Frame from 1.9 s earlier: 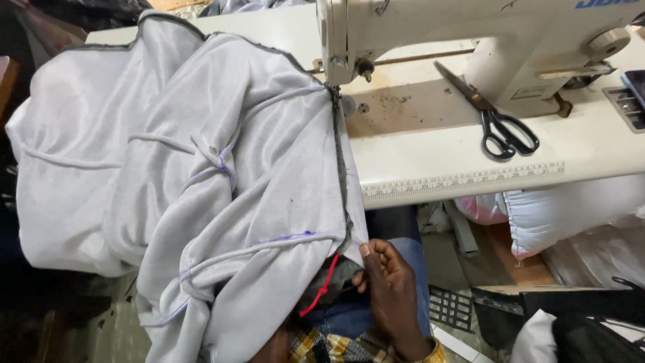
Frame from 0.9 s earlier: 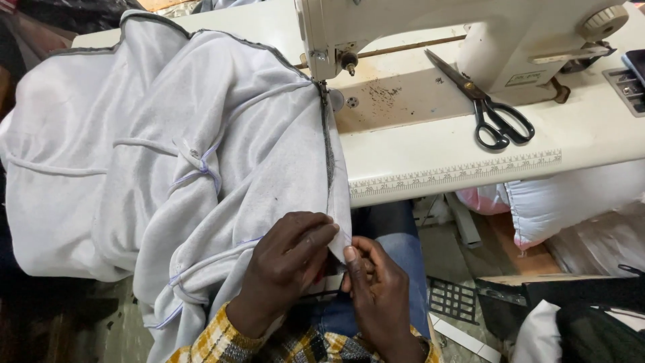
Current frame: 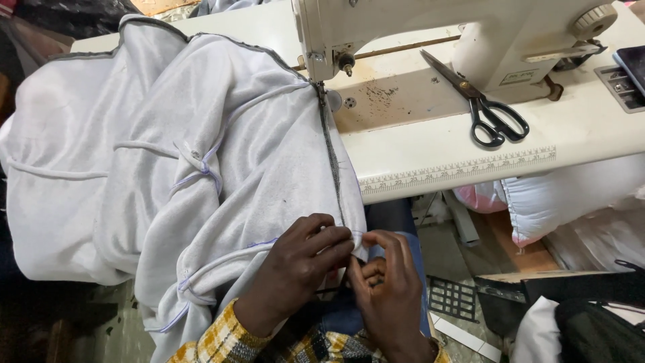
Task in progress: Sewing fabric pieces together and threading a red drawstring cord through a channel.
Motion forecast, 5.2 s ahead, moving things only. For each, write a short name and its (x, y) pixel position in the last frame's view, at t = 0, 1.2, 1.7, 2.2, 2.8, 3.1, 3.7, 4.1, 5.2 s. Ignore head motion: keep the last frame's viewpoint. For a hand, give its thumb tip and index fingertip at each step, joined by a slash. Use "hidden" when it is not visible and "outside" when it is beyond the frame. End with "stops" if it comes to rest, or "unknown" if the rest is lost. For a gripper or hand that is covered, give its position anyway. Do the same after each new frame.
long black cord: (328, 290) (328, 290) hidden hidden hidden hidden hidden (350, 288) (347, 286)
left hand: (347, 253)/(353, 245) (349, 259)/(355, 237) (342, 262)/(352, 245) (343, 274)/(354, 256) (356, 288)/(354, 280) (331, 260)/(333, 259) (306, 276)/(326, 265) (341, 305)/(347, 321) (347, 312)/(353, 327)
right hand: (350, 260)/(362, 241) (361, 229)/(348, 232) (351, 222)/(346, 226) (344, 226)/(341, 238) (339, 221)/(333, 238) (350, 231)/(340, 236) (353, 234)/(347, 245) (350, 239)/(340, 249) (348, 240)/(343, 237)

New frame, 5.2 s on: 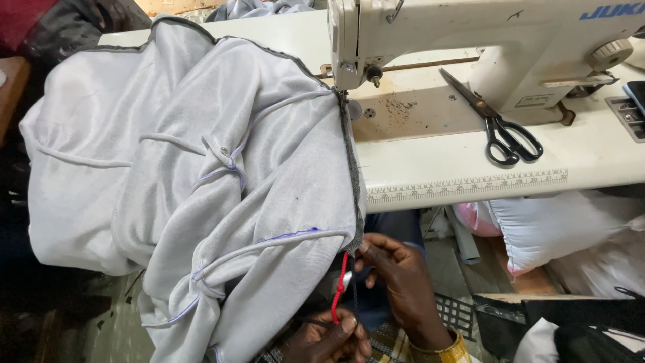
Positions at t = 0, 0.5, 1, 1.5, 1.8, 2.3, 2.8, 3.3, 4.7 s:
light grey fabric cover with dark edging: (214, 173) (214, 174) (211, 174) (211, 173) (211, 172) (211, 168) (218, 167) (213, 168) (210, 157)
knotted red cord: (340, 288) (340, 290) (336, 272) (334, 279) (338, 269) (338, 269) (338, 269) (338, 269) (344, 224)
long black cord: (355, 292) (357, 296) (352, 269) hidden hidden hidden (330, 179) stops
left hand: (354, 319)/(359, 334) (359, 322)/(363, 336) (310, 253)/(317, 230) (309, 286)/(296, 268) (319, 296)/(328, 288) (346, 127)/(346, 130) (350, 178)/(347, 175) (343, 146)/(340, 119) (332, 106)/(324, 79)
right hand: (361, 246)/(355, 243) (355, 246)/(345, 250) (363, 241)/(352, 253) (358, 248)/(356, 261) (353, 250)/(347, 256) (351, 250)/(347, 256) (348, 253)/(344, 256) (354, 255)/(349, 256) (355, 202)/(366, 216)

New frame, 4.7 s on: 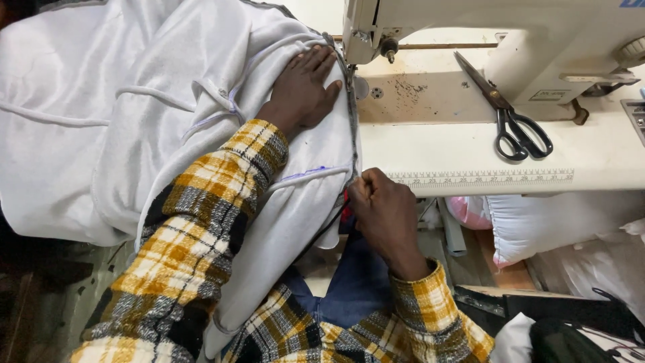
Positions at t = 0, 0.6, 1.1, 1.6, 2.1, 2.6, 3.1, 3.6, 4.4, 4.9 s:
light grey fabric cover with dark edging: (207, 123) (207, 110) (208, 93) (203, 83) (199, 81) (197, 84) (193, 90) (185, 102) (176, 104) (189, 103)
knotted red cord: (346, 207) (354, 191) (357, 161) (355, 142) (352, 137) (354, 138) stops
long black cord: (333, 220) (333, 220) (333, 220) (333, 220) (333, 220) (333, 220) (333, 220) (333, 220) (333, 220) (324, 152)
left hand: (342, 81)/(335, 51) (336, 62)/(329, 30) (328, 43)/(320, 13) (321, 26)/outside (317, 22)/outside (316, 23)/outside (332, 83)/(332, 65) (306, 230)/(300, 229) (193, 188)/(194, 187) (294, 228)/(286, 215)
right hand: (359, 185)/(369, 200) (355, 151)/(371, 170) (351, 124)/(360, 146) (347, 105)/(363, 124) (349, 100)/(355, 121) (353, 106)/(353, 119) (354, 101)/(354, 111) (355, 98)/(354, 123) (349, 99)/(350, 122) (353, 98)/(349, 117)

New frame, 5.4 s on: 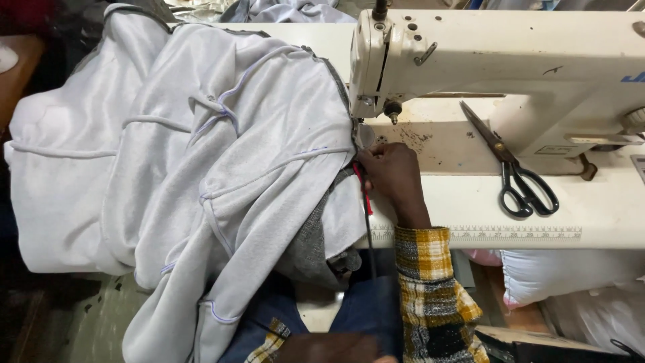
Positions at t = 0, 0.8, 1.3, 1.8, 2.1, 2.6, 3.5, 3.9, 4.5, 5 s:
light grey fabric cover with dark edging: (204, 156) (210, 139) (211, 140) (214, 140) (214, 139) (214, 143) (215, 144) (216, 142) (221, 137) (221, 139)
long black cord: (370, 242) (363, 194) hidden hidden hidden (373, 179) (425, 214) (432, 212) (383, 238) (382, 236)
left hand: (401, 362)/(375, 353) (355, 152)/(357, 156) (356, 155)/(354, 160) (352, 154)/(360, 154) (351, 155)/(360, 154) (360, 161)/(358, 151) (356, 155)/(359, 154) (353, 155)/(359, 158) (359, 156)/(360, 159) (353, 158)/(356, 158)
right hand: (359, 156)/(363, 159) (362, 149)/(367, 155) (353, 167)/(365, 152) (361, 159)/(365, 152) (364, 162)/(367, 148) (358, 174)/(364, 150) (472, 278)/(453, 295) (454, 228)/(459, 229) (364, 151)/(366, 141) (360, 159)/(361, 140)

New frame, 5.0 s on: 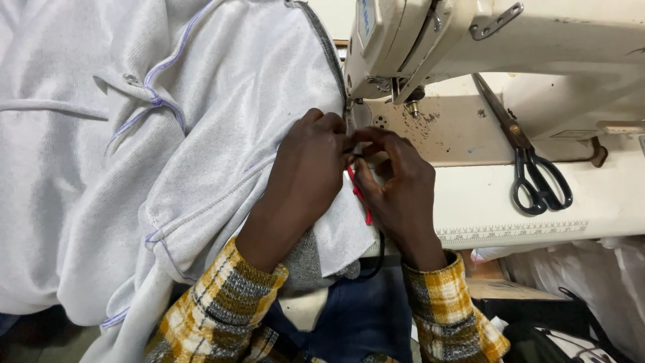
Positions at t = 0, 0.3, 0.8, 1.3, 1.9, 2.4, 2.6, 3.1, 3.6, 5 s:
light grey fabric cover with dark edging: (156, 139) (158, 138) (159, 139) (164, 135) (162, 135) (163, 134) (161, 133) (163, 134) (165, 132) (146, 150)
knotted red cord: (358, 193) (359, 191) (359, 191) (359, 190) (358, 190) (360, 195) (350, 171) (358, 190) (360, 185) (353, 179)
long black cord: (382, 250) (382, 254) (383, 255) (382, 254) (377, 233) (380, 247) (380, 249) (377, 233) (373, 224) (377, 257)
left hand: (345, 153)/(349, 153) (339, 146)/(347, 147) (343, 141)/(350, 138) (339, 127)/(324, 88) (340, 134)/(341, 80) (337, 135)/(339, 80) (337, 133)/(338, 80) (338, 129)/(338, 82) (356, 169)/(344, 137) (347, 161)/(343, 170)
right hand: (357, 160)/(360, 136) (358, 162)/(360, 142) (357, 158)/(357, 149) (360, 160)/(357, 148) (354, 152)/(371, 135) (353, 154)/(365, 158) (352, 153)/(363, 158) (351, 147)/(358, 165) (364, 144)/(371, 166) (361, 162)/(353, 154)

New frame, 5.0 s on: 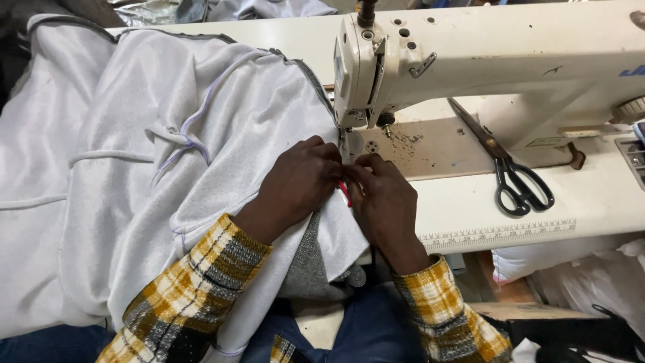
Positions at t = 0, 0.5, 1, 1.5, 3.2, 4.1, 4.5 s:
light grey fabric cover with dark edging: (181, 179) (182, 180) (183, 179) (181, 180) (214, 140) (204, 137) (174, 176)
long black cord: (373, 260) (374, 254) (374, 247) (374, 252) (360, 220) stops
left hand: (339, 178)/(338, 187) (341, 177)/(339, 175) (339, 153)/(337, 146) (332, 144)/(340, 126) (355, 159)/(352, 124) (352, 160)/(348, 125) (347, 168)/(338, 125)
right hand: (350, 178)/(344, 173) (346, 179)/(348, 168) (355, 182)/(352, 174) (352, 179)/(348, 173) (433, 227)/(429, 224) unknown

